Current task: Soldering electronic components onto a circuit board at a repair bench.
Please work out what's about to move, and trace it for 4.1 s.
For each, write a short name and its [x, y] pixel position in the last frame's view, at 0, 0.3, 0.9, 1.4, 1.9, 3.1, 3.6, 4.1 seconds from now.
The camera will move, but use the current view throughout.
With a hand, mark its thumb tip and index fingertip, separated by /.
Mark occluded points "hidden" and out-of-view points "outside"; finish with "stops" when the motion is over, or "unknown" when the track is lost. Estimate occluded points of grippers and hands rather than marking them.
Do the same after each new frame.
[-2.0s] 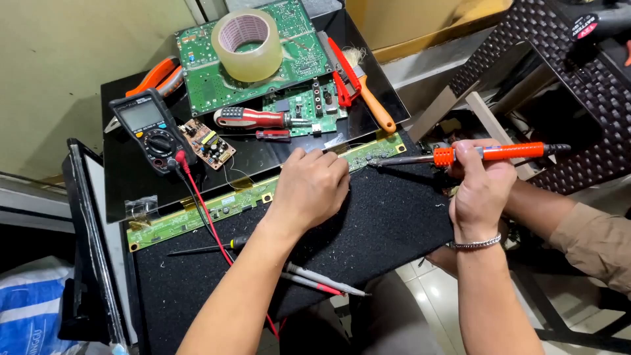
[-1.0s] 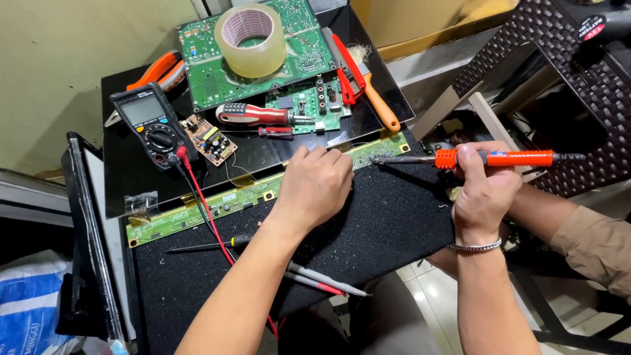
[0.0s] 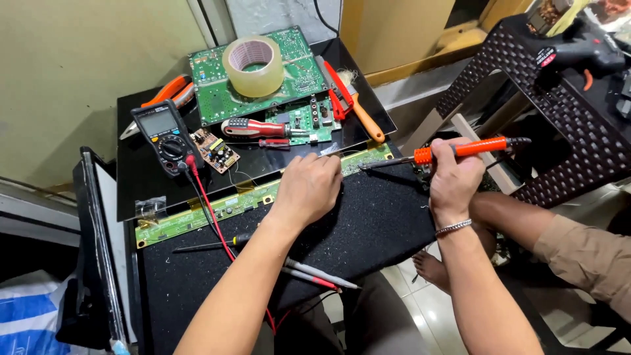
orange soldering iron: [447, 152] [446, 148] [448, 151] [446, 150] [449, 151] [452, 159] stops
right hand: [441, 140]/[442, 147] [436, 136]/[435, 144] [441, 137]/[439, 142] [439, 140]/[437, 144] [441, 142]/[440, 146] [439, 147]/[440, 149] [436, 155]/[437, 160] [437, 154]/[437, 161]

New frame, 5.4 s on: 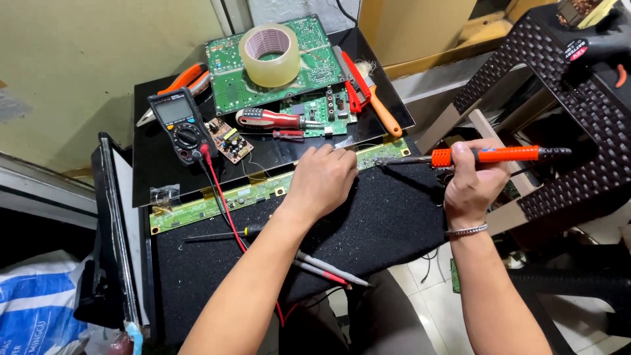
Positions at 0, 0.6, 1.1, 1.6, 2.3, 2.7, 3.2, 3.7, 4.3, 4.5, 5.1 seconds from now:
orange soldering iron: [473, 156] [469, 150] stops

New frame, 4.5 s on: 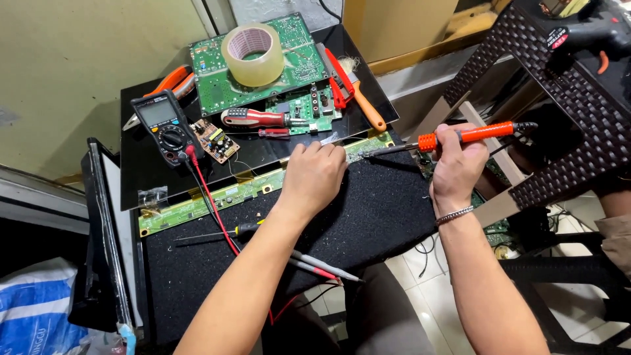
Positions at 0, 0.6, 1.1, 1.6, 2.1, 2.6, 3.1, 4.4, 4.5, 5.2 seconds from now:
orange soldering iron: [450, 138] [450, 138] [450, 139] [450, 138] [451, 139] [451, 140] [450, 143] [443, 160] [441, 162] [440, 165]
right hand: [440, 127]/[440, 132] [443, 127]/[443, 130] [439, 128]/[440, 131] [441, 127]/[440, 131] [441, 128]/[440, 133] [440, 128]/[440, 134] [438, 130]/[439, 134] [423, 145]/[427, 151] stops

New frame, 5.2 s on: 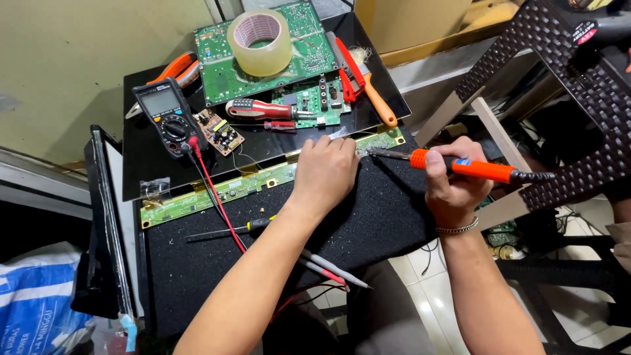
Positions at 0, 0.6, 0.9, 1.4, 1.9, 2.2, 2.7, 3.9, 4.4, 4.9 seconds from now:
orange soldering iron: [456, 165] [463, 156] [463, 155] [464, 156] [464, 155] [465, 154] [466, 145] [464, 144] [464, 146] [456, 146]
right hand: [435, 146]/[440, 152] [447, 139]/[451, 148] [445, 138]/[450, 147] [444, 140]/[450, 147] [447, 138]/[450, 146] [445, 138]/[450, 144] [449, 131]/[453, 136] [447, 131]/[451, 135] [448, 134]/[451, 139] [452, 132]/[443, 148]

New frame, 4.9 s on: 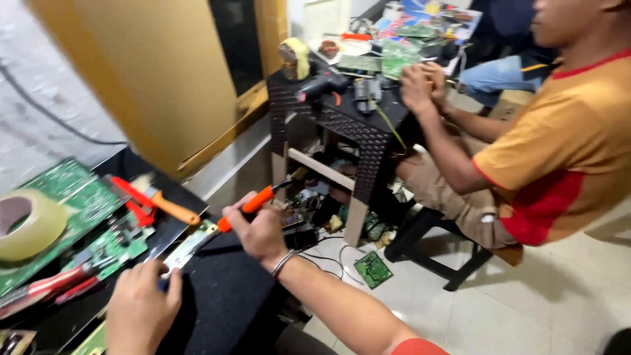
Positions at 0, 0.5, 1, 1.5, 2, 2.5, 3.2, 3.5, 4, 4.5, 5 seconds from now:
orange soldering iron: [240, 214] [243, 210] [240, 213] [254, 205] [250, 208] [252, 207] [248, 212] [250, 212] [249, 212] [247, 213] [247, 221]
right hand: [227, 207]/[233, 219] [229, 207]/[235, 218] [230, 208]/[236, 216] [241, 201]/[248, 207] [237, 202]/[242, 206] [239, 201]/[243, 204] [234, 205]/[238, 207] [235, 204]/[240, 207] [236, 204]/[241, 207] [232, 206]/[237, 208] [227, 215]/[237, 219]

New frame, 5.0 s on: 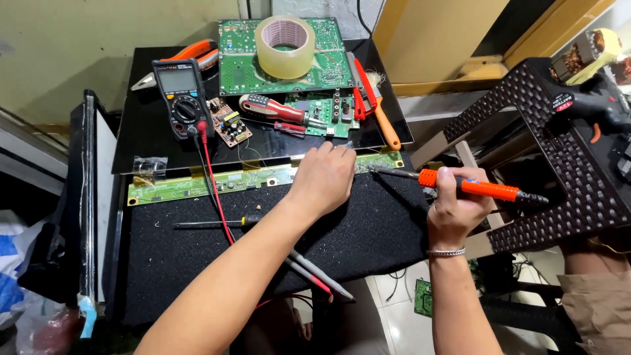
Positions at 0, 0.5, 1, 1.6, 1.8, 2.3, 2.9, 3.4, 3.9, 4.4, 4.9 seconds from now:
right hand: [444, 165]/[448, 175] [446, 166]/[450, 176] [447, 168]/[451, 179] [448, 169]/[451, 180] [447, 169]/[451, 179] [450, 169]/[453, 180] [446, 168]/[450, 177] [445, 168]/[449, 178] [447, 167]/[452, 178] [454, 163]/[455, 171] [456, 162]/[457, 169]

